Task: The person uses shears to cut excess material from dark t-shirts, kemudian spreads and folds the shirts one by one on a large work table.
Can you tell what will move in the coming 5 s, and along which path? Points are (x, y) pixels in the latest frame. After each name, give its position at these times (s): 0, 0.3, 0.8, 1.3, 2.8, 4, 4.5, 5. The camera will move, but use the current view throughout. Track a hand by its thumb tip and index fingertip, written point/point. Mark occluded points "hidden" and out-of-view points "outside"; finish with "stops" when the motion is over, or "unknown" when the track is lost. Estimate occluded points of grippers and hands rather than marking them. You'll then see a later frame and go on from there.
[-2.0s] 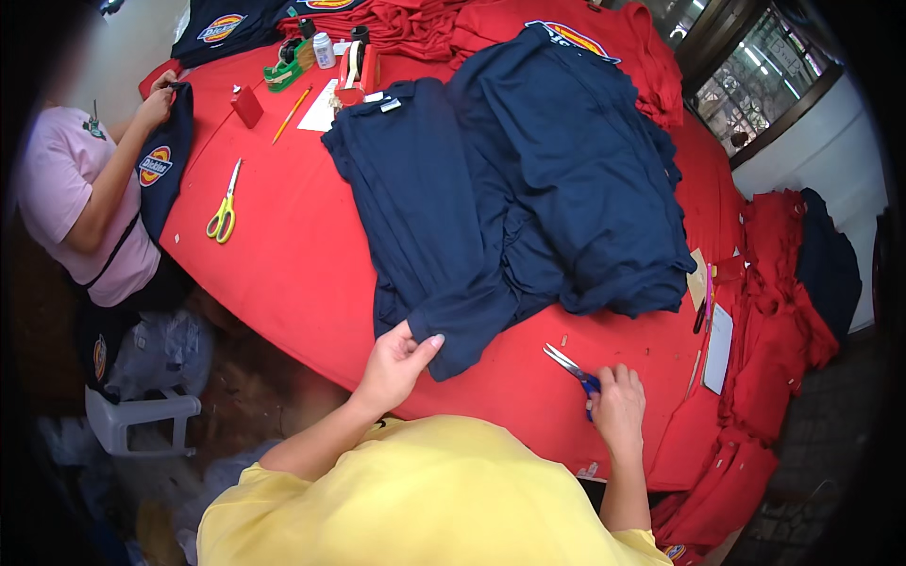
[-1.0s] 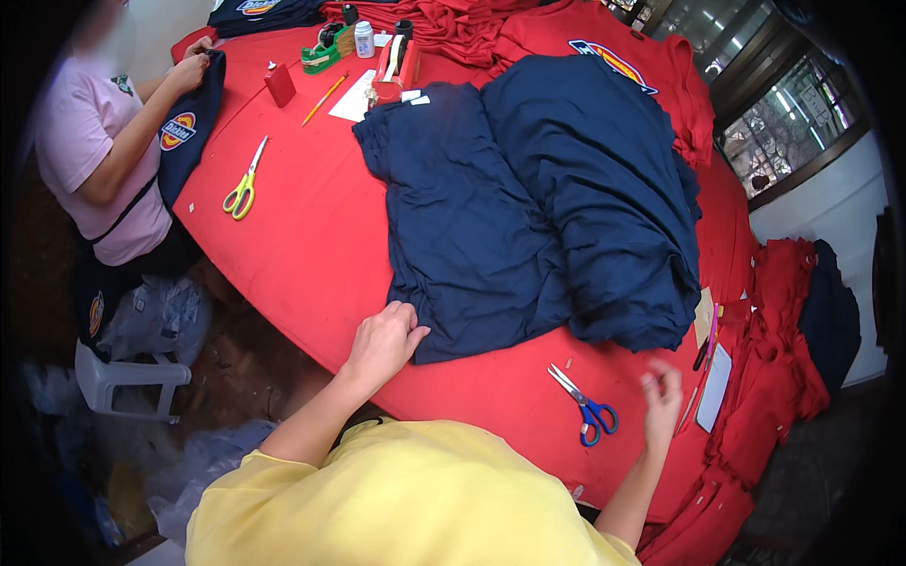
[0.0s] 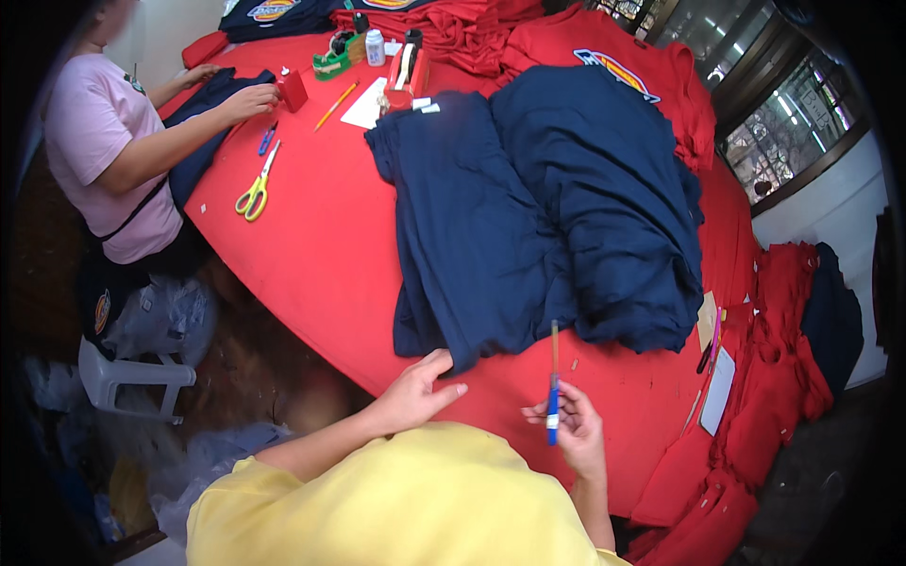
blue-handled scissors: (553, 392) (461, 393) (436, 408) (444, 396) (468, 386) (501, 359) (750, 359) (568, 323)
navy t-shirt: (467, 233) (465, 230) (468, 227) (471, 226) (477, 227) (467, 218) (601, 198) (601, 198)
left hand: (461, 387)/(470, 355) (463, 373)/(459, 382) (445, 306)/(460, 313) (377, 101)/(396, 100) (394, 91)/(399, 89) (390, 86)/(392, 89) outside (435, 289)/(419, 281)
right hand: (551, 422)/(554, 382) (485, 416)/(475, 372) (462, 412)/(438, 382) (465, 408)/(450, 383) (482, 405)/(463, 374) (498, 401)/(484, 360) (739, 352)/(749, 338) (556, 351)/(569, 319)

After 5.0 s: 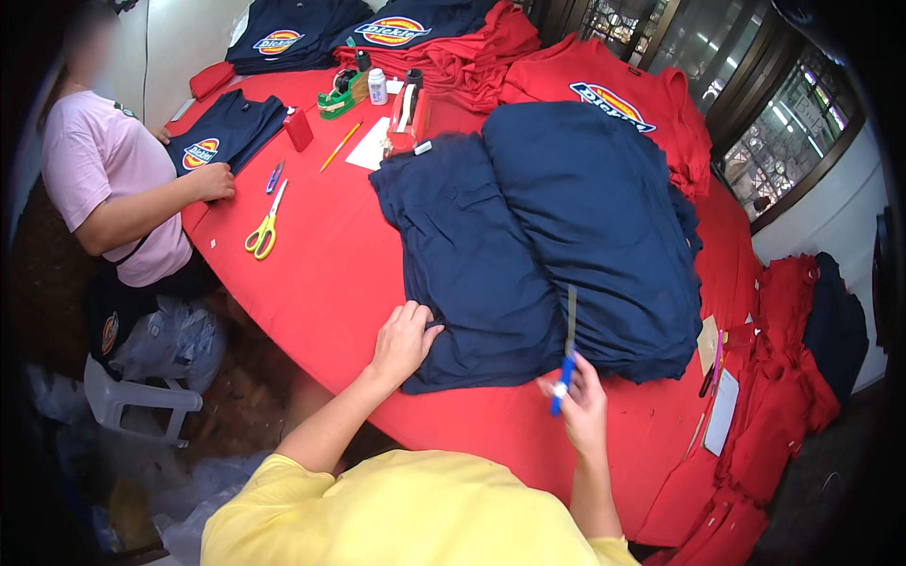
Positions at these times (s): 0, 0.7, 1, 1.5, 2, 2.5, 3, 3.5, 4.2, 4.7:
blue-handled scissors: (568, 361) (529, 319) (532, 320) (546, 320) (499, 382) (444, 359) (723, 388) (572, 340) (537, 364) (535, 377)
navy t-shirt: (471, 269) (453, 272) (458, 271) (454, 276) (462, 275) (462, 267) (597, 238) stops
left hand: (440, 329)/(425, 322) (408, 355)/(392, 361) (417, 354)/(403, 353) (454, 402)/(459, 404) (413, 354)/(461, 368) (396, 359)/(409, 358) (422, 379)/(406, 373) (420, 343)/(408, 325) (420, 399)/(408, 401) (447, 399)/(447, 409)
right hand: (557, 386)/(569, 355) (542, 347)/(548, 316) (545, 348)/(552, 318) (550, 349)/(561, 319) (507, 421)/(513, 373) (453, 378)/(447, 336) (715, 380)/(723, 372) (557, 368)/(572, 334) (534, 392)/(537, 362) (533, 408)/(539, 377)

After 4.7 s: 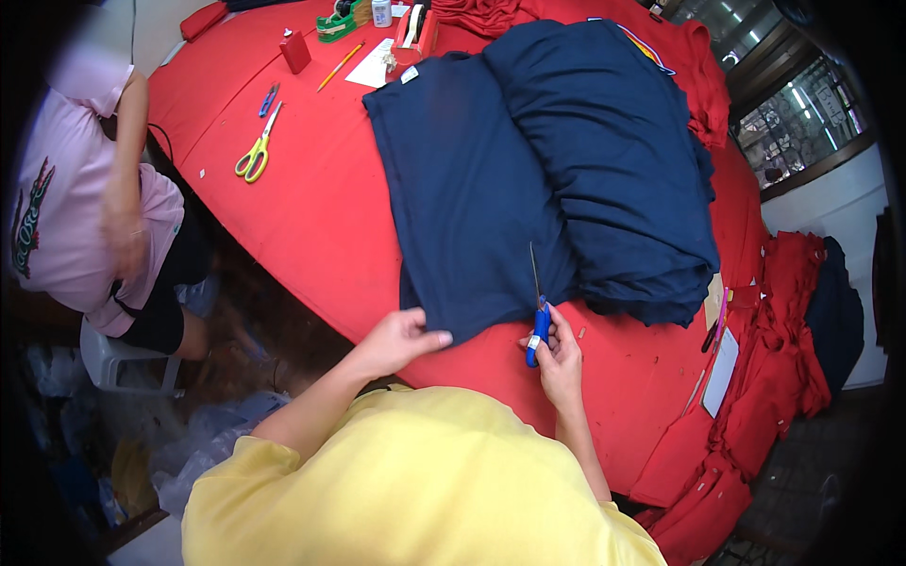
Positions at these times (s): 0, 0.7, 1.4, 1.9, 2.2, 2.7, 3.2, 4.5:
blue-handled scissors: (541, 308) (542, 329) (499, 355) (497, 347) (494, 342) (488, 321) (478, 293) (515, 299)
left hand: (447, 326)/(446, 338) (434, 271)/(472, 279) (470, 325)/(476, 299) (473, 327)/(476, 287) (467, 309)/(474, 277) (460, 285)/(466, 251) (458, 263)/(461, 225) (409, 235)/(405, 258)
right hand: (537, 341)/(544, 308) (530, 369)/(545, 328) (505, 397)/(521, 353) (507, 383)/(506, 348) (504, 376)/(509, 338) (496, 355)/(503, 315) (491, 328)/(494, 291) (500, 346)/(524, 298)

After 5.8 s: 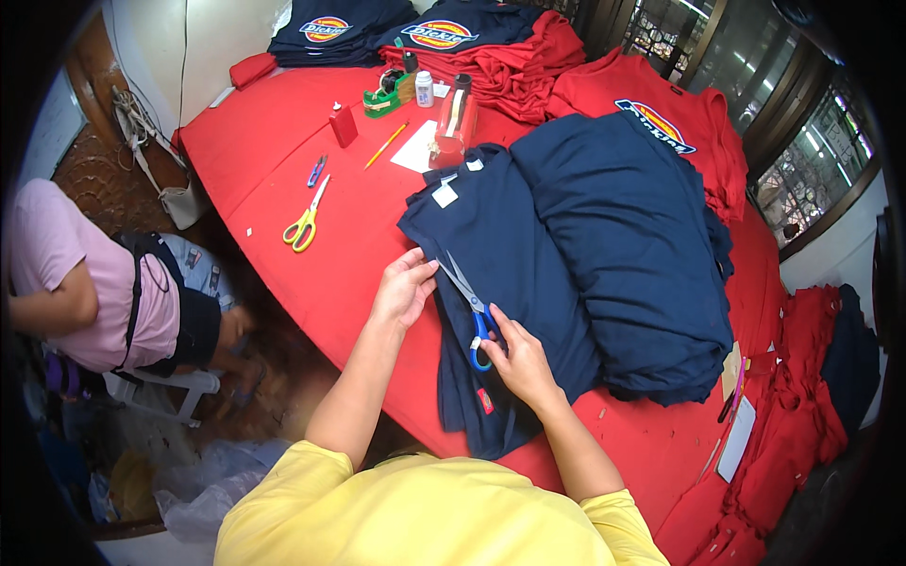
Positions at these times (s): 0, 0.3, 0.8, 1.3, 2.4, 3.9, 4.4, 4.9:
blue-handled scissors: (477, 307) (474, 296) (488, 396) (692, 361) (561, 345) (589, 432) (751, 416) (568, 399)
navy t-shirt: (510, 297) (509, 296) (499, 293) (592, 257) (635, 265) (635, 265) hidden hidden
navy t-shirt: hidden hidden hidden (489, 373) (491, 300) (511, 307) (632, 265) (630, 273)
left hand: (433, 262)/(437, 246) (441, 263)/(445, 244) (406, 226)/(407, 221) (491, 97)/(486, 73) (470, 397)/(480, 397) (385, 227)/(418, 223) (587, 108)/(594, 56) (483, 383)/(468, 377)
right hand: (487, 344)/(495, 306) (485, 329)/(491, 292) (509, 433)/(505, 382) (679, 369)/(704, 329) (559, 377)/(576, 347) (568, 461)/(593, 429) (738, 416)/(756, 408) (556, 427)/(574, 391)

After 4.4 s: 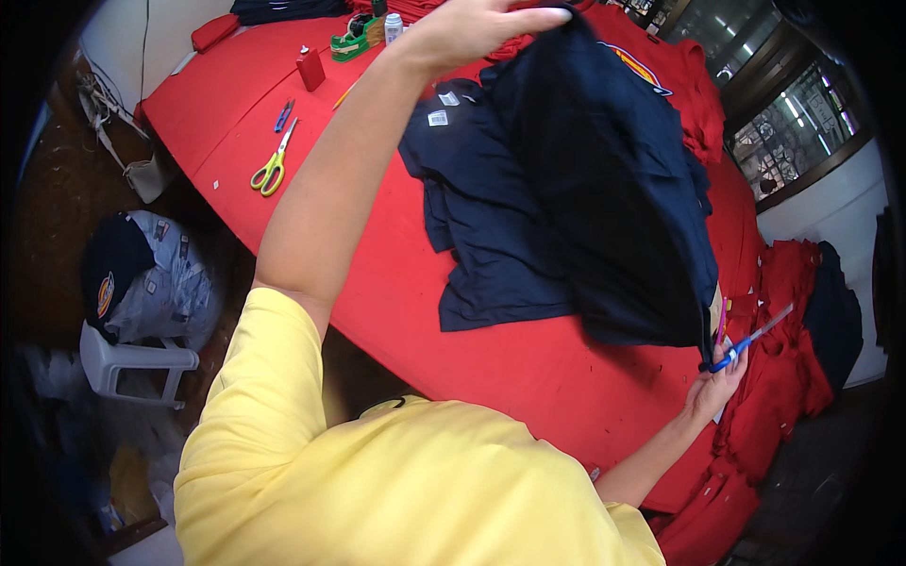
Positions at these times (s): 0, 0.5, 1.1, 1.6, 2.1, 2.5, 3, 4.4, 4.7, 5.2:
blue-handled scissors: (739, 348) (553, 326) (515, 322) (556, 335) (564, 341) (569, 348) (587, 369) (537, 383) (523, 382) (533, 384)
navy t-shirt: (481, 219) (478, 219) (478, 234) (482, 243) (486, 231) (490, 236) (502, 246) stops
left hand: (561, 20)/outside (462, 315)/(446, 309) (452, 310)/(431, 322) (493, 372)/(503, 367) (469, 285)/(514, 301) (475, 275)/(500, 270) (397, 160)/(423, 154) (463, 317)/(474, 302) (471, 321)/(481, 305) (470, 313)/(482, 304)
right hand: (726, 347)/(743, 341) (543, 357)/(559, 318) (512, 357)/(522, 323) (545, 364)/(561, 330) (545, 372)/(566, 336) (538, 376)/(568, 343) (558, 402)/(583, 371) (541, 421)/(557, 375) (525, 423)/(540, 378) (536, 422)/(551, 380)

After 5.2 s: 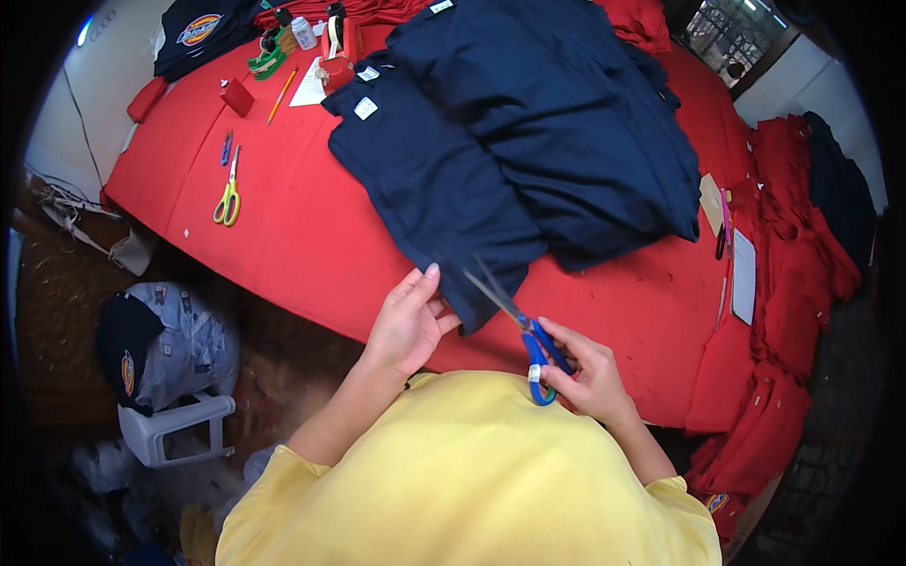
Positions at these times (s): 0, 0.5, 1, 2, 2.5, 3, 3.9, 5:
blue-handled scissors: (527, 327) (531, 326) (513, 324) (499, 316) (494, 310) (485, 293) (464, 260) (454, 246)
navy t-shirt: (442, 195) (439, 192) (439, 191) (437, 192) (438, 192) (438, 188) (437, 186) (429, 179)
left hand: (435, 269)/(448, 257) (457, 291)/(447, 243) (455, 284)/(457, 263) (462, 292)/(455, 251) (453, 280)/(447, 242) (445, 264)/(438, 227) (426, 233)/(423, 202) (421, 221)/(419, 199)
right hand: (541, 368)/(545, 318) (545, 367)/(548, 319) (532, 364)/(534, 316) (518, 354)/(511, 316) (512, 347)/(505, 310) (502, 331)/(497, 293) (485, 294)/(477, 257) (472, 284)/(471, 240)

